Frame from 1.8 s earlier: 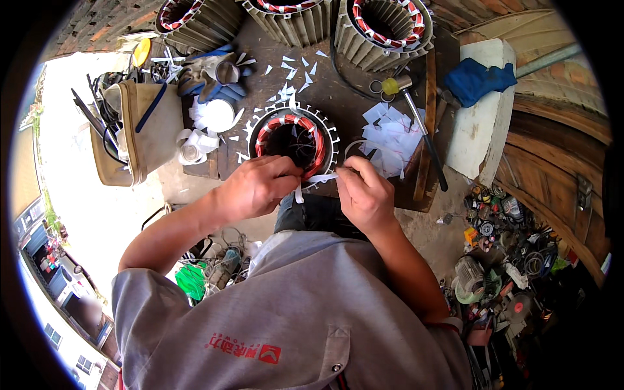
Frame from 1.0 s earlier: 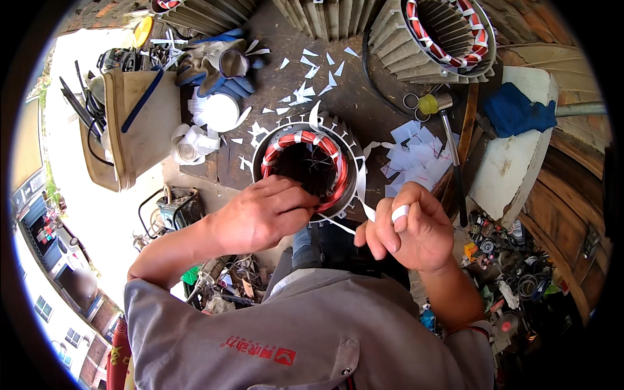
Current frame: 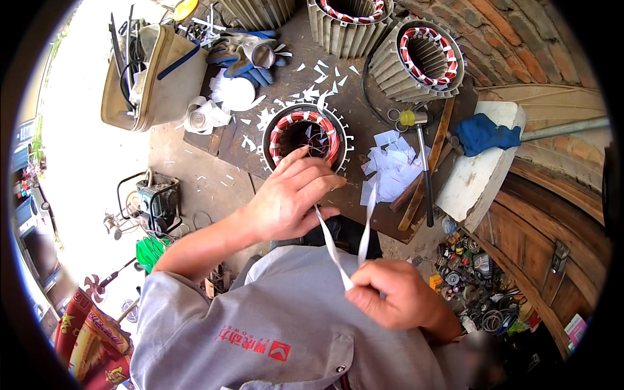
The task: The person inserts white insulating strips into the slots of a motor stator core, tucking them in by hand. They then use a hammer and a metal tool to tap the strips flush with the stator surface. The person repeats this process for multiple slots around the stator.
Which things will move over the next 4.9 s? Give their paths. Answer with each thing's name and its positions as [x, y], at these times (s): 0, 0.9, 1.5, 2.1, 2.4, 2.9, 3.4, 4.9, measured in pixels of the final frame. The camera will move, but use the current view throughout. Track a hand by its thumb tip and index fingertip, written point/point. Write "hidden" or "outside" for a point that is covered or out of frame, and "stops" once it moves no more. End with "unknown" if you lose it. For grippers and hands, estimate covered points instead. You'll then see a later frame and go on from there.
long white binding tape: [347, 281] [308, 258] [276, 172] [303, 201] [319, 191] [330, 202] [316, 194] [374, 233]
left hand: [328, 203]/[333, 180] [272, 264]/[265, 260] [234, 209]/[244, 210] [257, 232]/[251, 205] [303, 172]/[307, 158] [260, 130]/[256, 129] [300, 219]/[295, 224] [302, 171]/[311, 165]
right hand: [353, 295]/[361, 290] [379, 212]/[376, 212] [359, 147]/[360, 163] [337, 186]/[338, 182] [331, 191]/[326, 181] [342, 243]/[350, 243] [322, 213]/[309, 204] [459, 299]/[453, 297]

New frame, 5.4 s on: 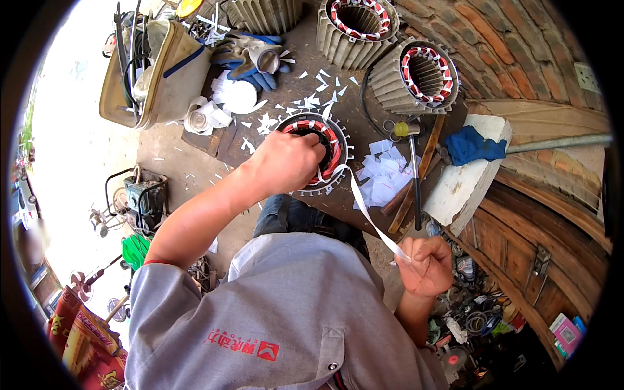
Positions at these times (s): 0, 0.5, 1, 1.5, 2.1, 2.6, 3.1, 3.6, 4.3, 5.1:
long white binding tape: [366, 213] [370, 210] [375, 208] [376, 185] [372, 181] [346, 170] [347, 172] [378, 163] [364, 161] [328, 186]
thin copper wire needle: hidden [418, 263] [418, 256] [417, 239] [419, 221] hidden hidden hidden hidden hidden
left hand: [310, 167]/[309, 160] [305, 169]/[311, 163] [310, 165]/[308, 163] [304, 172]/[308, 164] [307, 162]/[301, 164] [304, 165]/[301, 163] [312, 194]/[316, 179] [327, 204]/[317, 182] [323, 191]/[314, 194] [273, 130]/[284, 115]
right hand: [429, 260]/[418, 258] [426, 251]/[413, 250] [426, 247]/[415, 244] [427, 236]/[416, 231] [428, 223]/[418, 215] [364, 185]/[367, 176] [365, 173]/[371, 190] [436, 130]/[430, 153] [389, 118]/[406, 147] [350, 157]/[350, 143]

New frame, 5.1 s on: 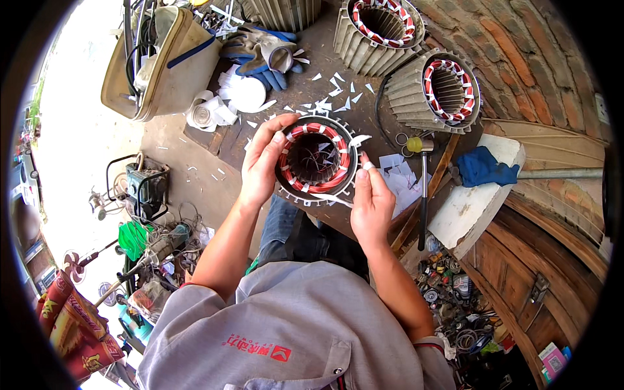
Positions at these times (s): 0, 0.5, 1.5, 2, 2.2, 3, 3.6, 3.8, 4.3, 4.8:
long white binding tape: [333, 199] [346, 255] [268, 271] [290, 269] [285, 280] [285, 282] [296, 238] [303, 243] [298, 249] [325, 212]
thin copper wire needle: hidden hidden [350, 273] hidden hidden hidden [273, 264] [281, 274] [327, 220] [308, 205]
left hand: [280, 134]/[293, 119] [326, 235]/[345, 207] [240, 256]/[241, 246] [257, 254]/[261, 248] [260, 253]/[266, 249] [261, 265]/[269, 242] [255, 230]/[265, 235] [254, 239]/[296, 226] [279, 261]/[288, 243] [284, 179]/[296, 170]
right hand: [360, 171]/[361, 155] [394, 316]/[375, 280] [393, 292]/[374, 296] [393, 312]/[389, 304] [401, 342]/[398, 341] outside [281, 282]/[288, 281] [297, 289]/[307, 286] [349, 219]/[349, 229] [321, 219]/[326, 219]

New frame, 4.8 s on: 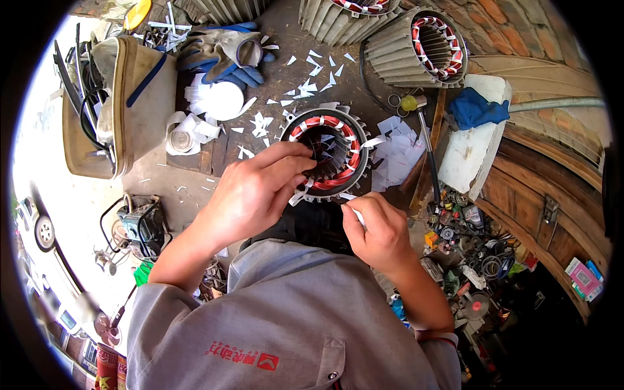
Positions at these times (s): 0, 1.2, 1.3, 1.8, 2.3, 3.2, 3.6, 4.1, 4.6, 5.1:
long white binding tape: [349, 199] [316, 208] [323, 202] [352, 223] [347, 251] [339, 224] [339, 222] [334, 222] [331, 221] [347, 199]
thin copper wire needle: [330, 198] [294, 215] [301, 214] hidden hidden hidden hidden hidden hidden [368, 220]
left hand: [300, 181]/[309, 167] [279, 220]/[272, 218] [289, 221]/[280, 216] [290, 216]/[287, 202] [312, 170]/[319, 167] [304, 168]/[322, 156] [312, 174]/[310, 172] [306, 166]/[315, 161] [308, 164]/[313, 163] [307, 186]/[315, 179]
right hand: [347, 207]/[353, 206] [308, 219]/[308, 217] [316, 216]/[317, 218] [360, 251]/[366, 243] [372, 284]/[378, 280] [348, 255]/[355, 253] [353, 252]/[360, 251] [350, 248]/[358, 247] [354, 244]/[362, 244] [400, 187]/[392, 211]

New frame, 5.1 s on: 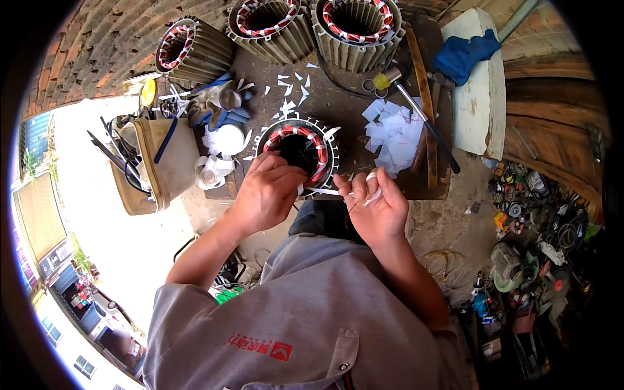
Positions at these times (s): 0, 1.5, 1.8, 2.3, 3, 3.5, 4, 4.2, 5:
long white binding tape: [330, 192] [353, 187] [352, 183] [339, 241] [293, 187] [303, 174] [332, 190] [322, 192] [332, 185]
left hand: [297, 189]/[301, 182] [307, 212]/[310, 198] [316, 199]/[311, 194] [322, 213]/[320, 206] [285, 185]/[290, 178] [295, 184]/[299, 177] [322, 231]/[318, 213] [280, 187]/[281, 172] [277, 172]/[271, 175]
right hand: [383, 168]/[375, 194] [375, 181]/[404, 170] [383, 173]/[392, 174] [408, 260]/[403, 248] [348, 159]/[360, 170] [349, 139]/[359, 153] [343, 158]/[355, 164] [349, 177]/[352, 174] [351, 184]/[353, 191]

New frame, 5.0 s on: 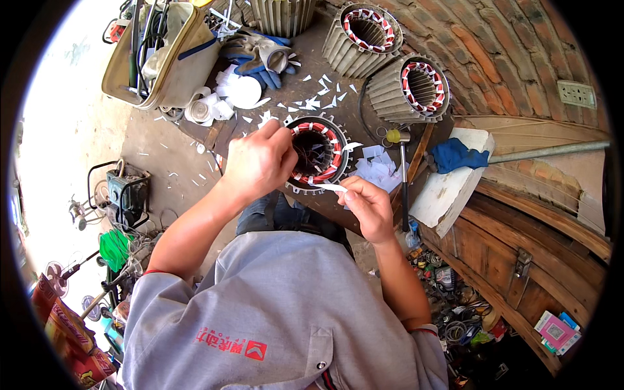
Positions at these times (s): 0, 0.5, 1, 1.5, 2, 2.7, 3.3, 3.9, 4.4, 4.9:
long white binding tape: [331, 187] [317, 186] [321, 182] [345, 204] [333, 188] [327, 187] [328, 187] [324, 185] [326, 186] [357, 169]
left hand: [285, 149]/[281, 148] [309, 186]/[310, 190] [305, 175]/[301, 179] [306, 168]/[309, 162] [312, 174]/[308, 169] [300, 172]/[311, 163] [310, 167]/[310, 164] [306, 167]/[308, 168] [312, 179]/[311, 176] [310, 188]/[315, 179]
right hand: [344, 195]/[339, 201] [322, 190]/[314, 175] [351, 183]/[352, 176] [401, 221]/[397, 216] [333, 203]/[338, 199] [330, 199]/[334, 197] [332, 195]/[334, 193] [332, 193]/[333, 192] [331, 188]/[334, 189] [372, 160]/[379, 176]

